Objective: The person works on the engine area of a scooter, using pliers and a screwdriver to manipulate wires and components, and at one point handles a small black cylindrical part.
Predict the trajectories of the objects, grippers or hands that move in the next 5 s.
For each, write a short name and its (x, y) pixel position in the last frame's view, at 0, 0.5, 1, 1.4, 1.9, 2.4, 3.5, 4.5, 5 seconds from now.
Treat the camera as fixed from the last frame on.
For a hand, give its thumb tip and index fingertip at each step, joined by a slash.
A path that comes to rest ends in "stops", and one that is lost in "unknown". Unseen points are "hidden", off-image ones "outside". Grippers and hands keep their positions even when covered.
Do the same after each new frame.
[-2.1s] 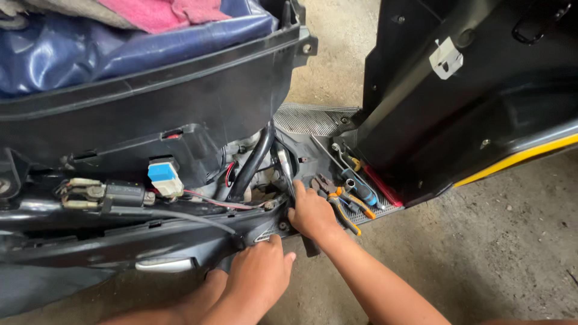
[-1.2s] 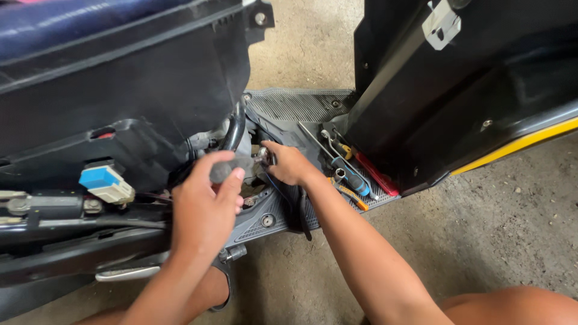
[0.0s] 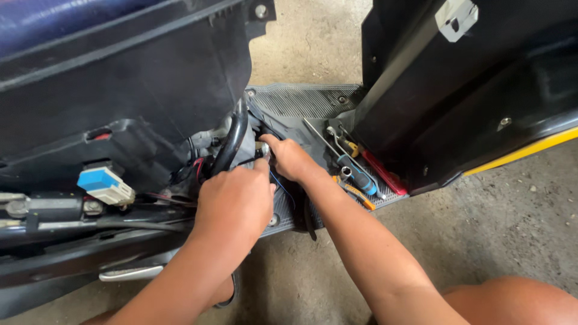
ratchet wrench with grey handle: (258, 172) (263, 181) (254, 167) (258, 175) (262, 175) (272, 175) (304, 175) (321, 154) (321, 154)
thin blue wire: (284, 190) (284, 190) (284, 190) (284, 190) hidden hidden hidden hidden (283, 176)
left hand: (273, 186)/(257, 181) (274, 212)/(266, 187) (250, 173)/(250, 157) (261, 173)/(266, 171) (271, 173)/(271, 175) (279, 182)/(276, 174) (313, 205)/(305, 167) (290, 191)/(292, 185) (283, 195)/(287, 177)
right hand: (273, 158)/(261, 138) (270, 156)/(266, 139) (267, 160)/(261, 137) (269, 137)/(256, 141) (261, 141)/(260, 147) (269, 142)/(268, 146) (298, 129)/(298, 126) (267, 150)/(267, 138) (254, 152)/(258, 151)

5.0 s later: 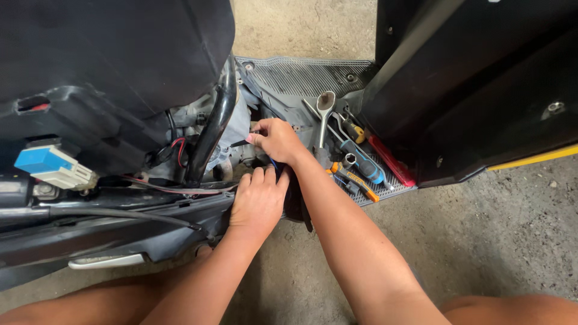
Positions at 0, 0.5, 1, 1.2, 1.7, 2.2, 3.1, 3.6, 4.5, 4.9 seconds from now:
left hand: (276, 188)/(283, 168) (277, 186)/(281, 166) (279, 185)/(282, 167) (278, 184)/(281, 167) (279, 183)/(282, 166) (279, 182)/(281, 167) (279, 182)/(283, 165) (280, 181)/(283, 163) (261, 204)/(226, 179) (261, 200)/(227, 169)

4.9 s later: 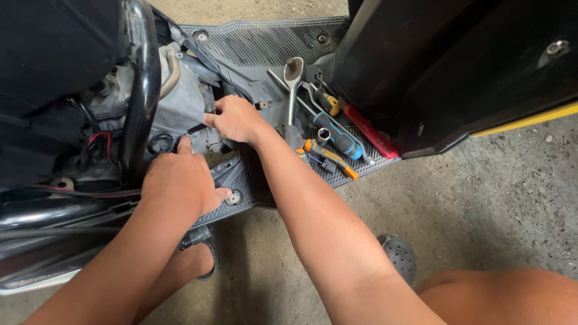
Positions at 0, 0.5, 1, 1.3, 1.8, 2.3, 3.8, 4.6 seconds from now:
left hand: (227, 196)/(187, 163) (229, 192)/(191, 166) (230, 191)/(192, 165) (228, 191)/(192, 171) (229, 189)/(190, 168) (229, 191)/(193, 174) stops
right hand: (205, 120)/(215, 125) (205, 117)/(210, 109) (207, 123)/(211, 114) (207, 125)/(214, 110) (208, 123)/(213, 114) (205, 122)/(213, 112) (208, 118)/(214, 127) (201, 118)/(213, 117)

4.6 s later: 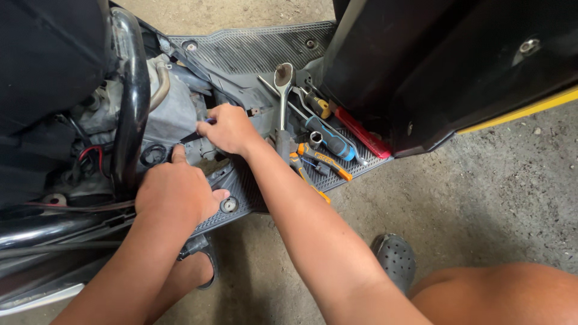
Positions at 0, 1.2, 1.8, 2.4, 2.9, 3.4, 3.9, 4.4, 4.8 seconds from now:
left hand: (225, 195)/(189, 179) (225, 195)/(187, 179) (225, 195)/(190, 180) (226, 195)/(190, 179) (225, 197)/(191, 181) (227, 194)/(193, 178) (227, 194)/(187, 162) (226, 194)/(188, 177) (225, 197)/(189, 178)
right hand: (196, 126)/(207, 124) (209, 126)/(204, 119) (203, 117)/(207, 128) (201, 118)/(209, 130) (202, 123)/(203, 126) (201, 127)/(204, 125) (202, 118)/(208, 118) (203, 120)/(209, 130) (197, 124)/(205, 125)

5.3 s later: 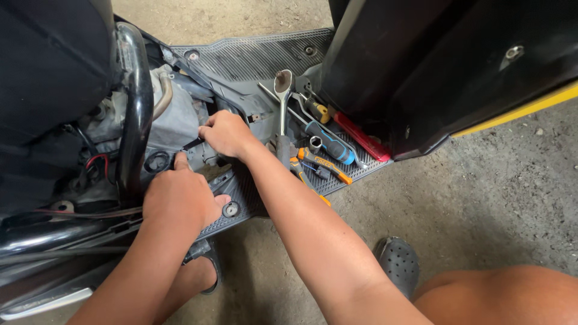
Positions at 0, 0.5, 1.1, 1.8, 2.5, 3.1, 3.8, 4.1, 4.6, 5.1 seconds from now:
black cylindrical socket: (194, 143) (194, 143) (217, 128) (233, 127) (245, 125) (242, 124) (242, 126) (240, 126) (236, 132) (229, 133)
thin blue wire: hidden hidden (239, 113) (207, 133) (214, 130) (212, 131) (214, 128) (214, 127) (210, 136) (254, 141)
left hand: (225, 201)/(190, 187) (225, 202)/(189, 187) (224, 200)/(189, 188) (223, 201)/(189, 181) (223, 199)/(191, 181) (277, 214)/(270, 191) (258, 134)/(274, 148) (259, 134)/(266, 143) (267, 148)/(269, 154) (235, 144)/(247, 148)
right hand: (199, 132)/(204, 132) (199, 131)/(205, 134) (227, 110)/(231, 126) (244, 113)/(242, 121) (261, 111)/(260, 119) (258, 113)/(257, 120) (254, 121)/(257, 123) (254, 125)/(255, 125) (248, 126)/(250, 126) (241, 125)/(243, 126)

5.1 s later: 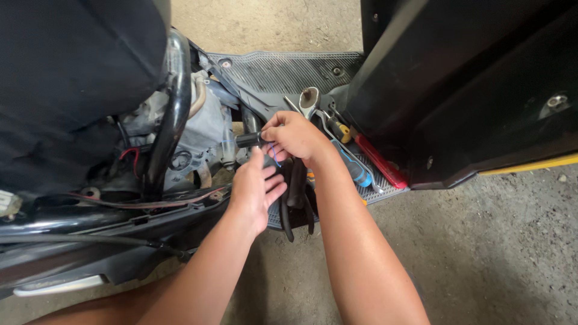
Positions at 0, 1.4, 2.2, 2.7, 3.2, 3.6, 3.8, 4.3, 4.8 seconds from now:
black cylindrical socket: (251, 140) (252, 160) (251, 144) (246, 144) (237, 144) (227, 146) (221, 148) (220, 147) (221, 151)
thin blue wire: (274, 150) (226, 150) (227, 145) (264, 157) (255, 160) (252, 161) (253, 164) (248, 166) (264, 182)
left hand: (255, 151)/(266, 156) (259, 158)/(263, 154) (269, 153)/(266, 144) (263, 160)/(273, 165) (256, 168)/(260, 174) (253, 174)/(258, 179) (254, 177)/(260, 181) (252, 177)/(258, 185) (183, 208)/(179, 190)
right hand: (264, 134)/(265, 135) (236, 146)/(228, 141) (259, 150)/(267, 157) (250, 147)/(261, 149) (240, 146)/(246, 148) (229, 143)/(232, 146) (226, 143)/(227, 147) (226, 141)/(226, 141) (226, 144)/(226, 149)

